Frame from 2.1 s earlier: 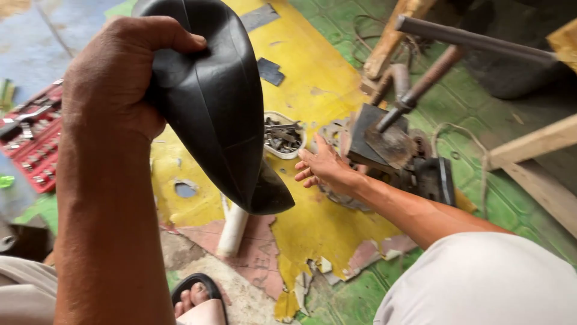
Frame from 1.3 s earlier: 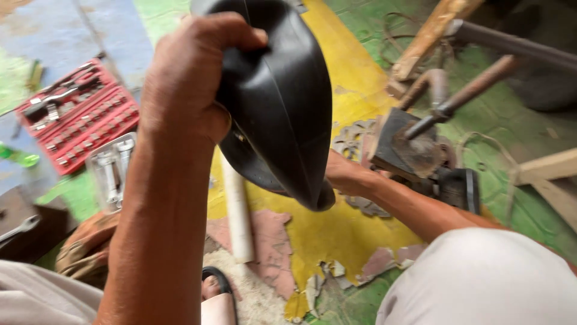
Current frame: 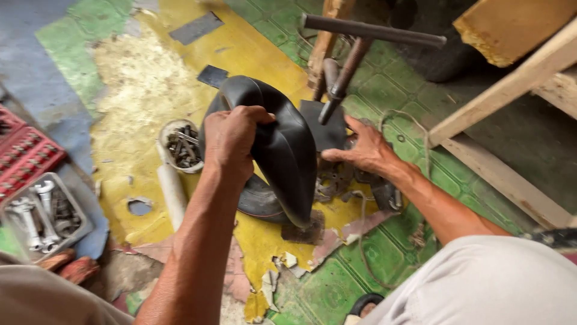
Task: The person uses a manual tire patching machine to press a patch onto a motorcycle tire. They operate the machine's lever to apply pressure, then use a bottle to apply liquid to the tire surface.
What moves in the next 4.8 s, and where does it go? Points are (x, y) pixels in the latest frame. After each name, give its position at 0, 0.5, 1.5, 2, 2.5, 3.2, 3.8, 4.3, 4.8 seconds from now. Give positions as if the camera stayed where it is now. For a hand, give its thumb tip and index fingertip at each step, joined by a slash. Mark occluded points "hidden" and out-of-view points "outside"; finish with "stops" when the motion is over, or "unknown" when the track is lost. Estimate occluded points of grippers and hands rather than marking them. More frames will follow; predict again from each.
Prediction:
black rubber inner tube: (281, 149) (276, 132) (239, 178) (242, 186) (243, 183) (249, 178) stops
left hand: (266, 113)/(264, 115) (247, 87)/(249, 93) (305, 144)/(303, 149) (312, 139)/(307, 143) (314, 137)/(310, 144) (320, 128)/(305, 137) (320, 132)/(297, 139) (321, 133)/(296, 139) (314, 130)/(301, 135)
right hand: (322, 158)/(346, 114) (318, 210)/(293, 183) (346, 165)/(345, 167) (332, 146)/(344, 152) (333, 142)/(343, 137) (335, 127)/(356, 123) (337, 126)/(355, 119) (333, 134)/(337, 131) (332, 146)/(327, 134)

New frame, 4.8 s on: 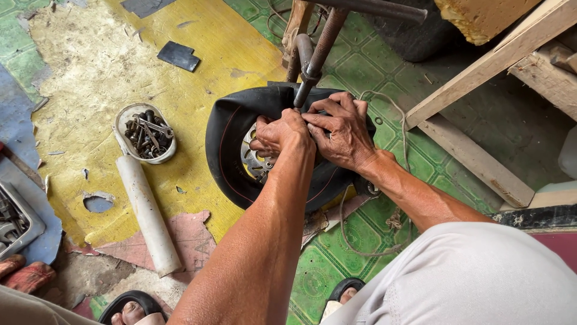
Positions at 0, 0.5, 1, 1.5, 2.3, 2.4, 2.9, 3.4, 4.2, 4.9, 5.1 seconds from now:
black rubber inner tube: (224, 162) (225, 164) (225, 164) (256, 199) (239, 181) (238, 177) (247, 187) (241, 186) (248, 189) stops
left hand: (291, 113)/(277, 119) (292, 113)/(274, 117) (287, 118)/(272, 125) (286, 115)/(286, 102) (259, 99)/(261, 108) (260, 101)/(256, 106) (270, 91)/(276, 88) (286, 84)/(274, 93) (288, 114)/(293, 108) (291, 126)/(295, 109) (292, 123)/(296, 112)

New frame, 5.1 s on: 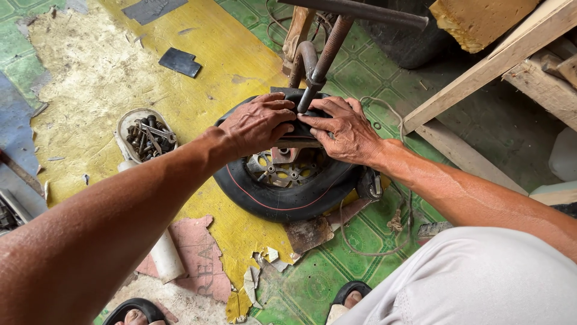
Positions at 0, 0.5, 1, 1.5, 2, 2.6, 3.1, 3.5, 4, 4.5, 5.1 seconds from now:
small worn metal plate: (309, 233) (309, 233) (309, 233) (309, 233) (309, 233) (306, 238) (332, 250) (339, 122) (331, 114) (324, 112) (315, 115)
old electric clothes iron: (370, 183) (370, 183) (370, 183) (370, 174) (395, 159) (392, 152) stops
right hand: (315, 134)/(302, 119) (314, 133)/(308, 109) (341, 137)/(327, 131) (362, 167)/(365, 154) (402, 166)/(409, 163) (309, 236)/(323, 222) (346, 241)/(350, 245) (355, 120)/(359, 129) (350, 114)/(352, 119) (343, 112)/(347, 116) (333, 117)/(336, 121)

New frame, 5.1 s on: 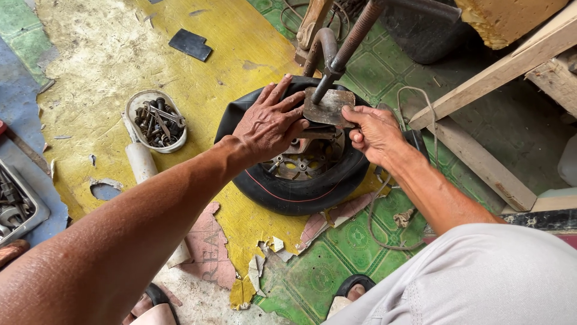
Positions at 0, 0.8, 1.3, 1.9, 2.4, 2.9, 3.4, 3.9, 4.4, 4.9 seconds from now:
small worn metal plate: (328, 107) (312, 104) (309, 98) (308, 95) (310, 95) (304, 96) (317, 100) (322, 102) (321, 107) (323, 107)
left hand: (306, 122)/(314, 101) (302, 124)/(314, 110) (309, 124)/(312, 110) (309, 123)/(309, 111) (307, 125)/(297, 96) (297, 92)/(280, 90) (306, 113)/(310, 94) (302, 114)/(312, 92) (307, 118)/(316, 97) (305, 118)/(315, 97)
right hand: (343, 110)/(346, 114) (323, 107)/(336, 114) (316, 108)/(325, 107) (322, 122)/(311, 106) (323, 126)/(309, 109) (322, 128)/(309, 110) (319, 127)/(309, 110) (313, 147)/(309, 110) (389, 131)/(404, 110) (433, 127)/(446, 122)

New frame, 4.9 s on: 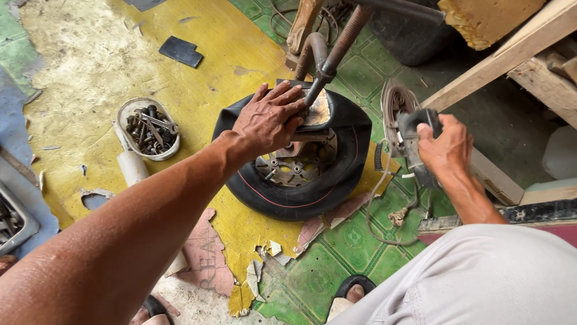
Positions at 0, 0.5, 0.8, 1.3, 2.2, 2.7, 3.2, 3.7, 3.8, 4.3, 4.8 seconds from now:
small worn metal plate: (316, 109) (315, 108) (313, 107) (312, 105) (303, 105) (297, 102) (297, 102) (297, 102) (297, 102) hidden hidden
old electric clothes iron: (413, 135) (407, 166) (385, 177) (358, 169) (343, 158) (339, 164) (334, 156) (332, 151) (333, 149) (337, 148) (340, 148)
left hand: (298, 121)/(307, 100) (298, 122)/(306, 100) (299, 121)/(307, 101) (301, 121)/(303, 99) (293, 120)/(301, 89) (288, 105)/(286, 82) (286, 108)/(286, 89) (287, 108)/(285, 88) (287, 107)/(286, 86) (291, 106)/(287, 86) (294, 101)/(275, 84)
right hand: (423, 126)/(435, 121) (423, 157)/(426, 143) (410, 168)/(403, 159) (374, 149)/(370, 137) (350, 140)/(360, 128) (339, 150)/(352, 137) (336, 141)/(349, 129) (329, 133)/(344, 123) stops

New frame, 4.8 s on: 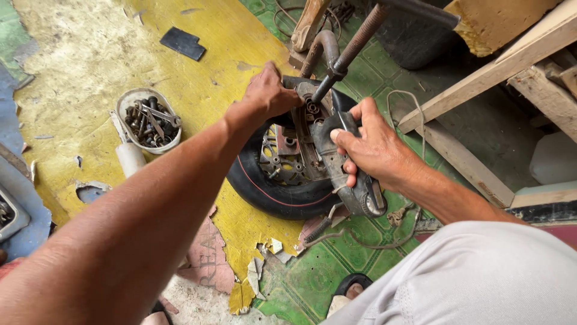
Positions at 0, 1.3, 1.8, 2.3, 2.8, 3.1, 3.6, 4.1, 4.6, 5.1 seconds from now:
black rubber inner tube: (254, 188) (251, 190) (247, 189) (244, 189) (243, 187) stops
old electric clothes iron: (339, 148) (330, 155) (330, 155) (330, 155) (328, 154) (327, 153) (324, 153) (321, 149) stops
left hand: (294, 100)/(275, 82) (294, 101)/(279, 103) (297, 104)/(282, 103) (294, 106)/(283, 106) (290, 106)/(276, 95) (290, 104)/(269, 104) (281, 94)/(275, 89) (284, 96)/(275, 91) (290, 97)/(269, 95) (290, 101)/(278, 92)
right hand: (335, 133)/(349, 121) outside/(386, 17) outside/(408, 30) (429, 92)/(416, 106) (330, 134)/(332, 157) (329, 130)/(330, 154) (329, 131)/(330, 156) (327, 123)/(327, 147) (324, 124)/(325, 149) (324, 123)/(322, 147)

